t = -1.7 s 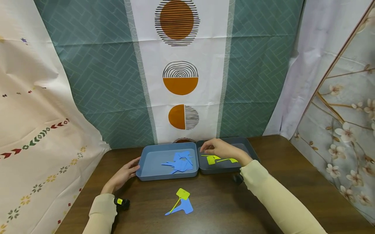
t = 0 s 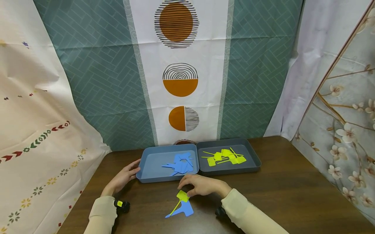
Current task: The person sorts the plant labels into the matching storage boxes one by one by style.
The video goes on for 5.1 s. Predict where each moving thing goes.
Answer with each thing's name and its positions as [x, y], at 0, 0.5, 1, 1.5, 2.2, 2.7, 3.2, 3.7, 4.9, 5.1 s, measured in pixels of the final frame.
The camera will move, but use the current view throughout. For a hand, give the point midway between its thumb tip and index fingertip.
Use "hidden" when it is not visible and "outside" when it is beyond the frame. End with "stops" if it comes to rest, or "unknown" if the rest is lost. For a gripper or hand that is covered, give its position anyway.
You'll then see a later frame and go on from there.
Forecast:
yellow-green plant label: [182, 197] [182, 197] [182, 197] [183, 197] [188, 188] [201, 173] [212, 163] [219, 157] [227, 146] [227, 146]
right hand: [181, 193] [181, 197] [179, 197] [182, 199] [185, 186] [197, 170] [211, 159] [218, 154] [224, 142] [223, 142]

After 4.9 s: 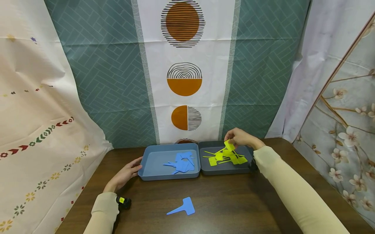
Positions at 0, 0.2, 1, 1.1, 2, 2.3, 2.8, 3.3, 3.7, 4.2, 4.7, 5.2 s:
right hand: [226, 142] [226, 142] [223, 143] [222, 145] [207, 160] [200, 171] [188, 186] [184, 198] [183, 207] [183, 208] [184, 205] [184, 198]

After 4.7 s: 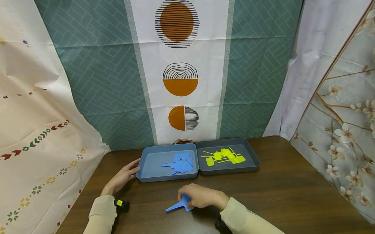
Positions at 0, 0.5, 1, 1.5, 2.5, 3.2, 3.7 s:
blue plant label: [185, 203] [185, 200] [186, 187] [186, 165] [180, 154] [179, 158] [179, 158]
right hand: [182, 206] [182, 199] [182, 186] [183, 164] [176, 152] [173, 151] [178, 152]

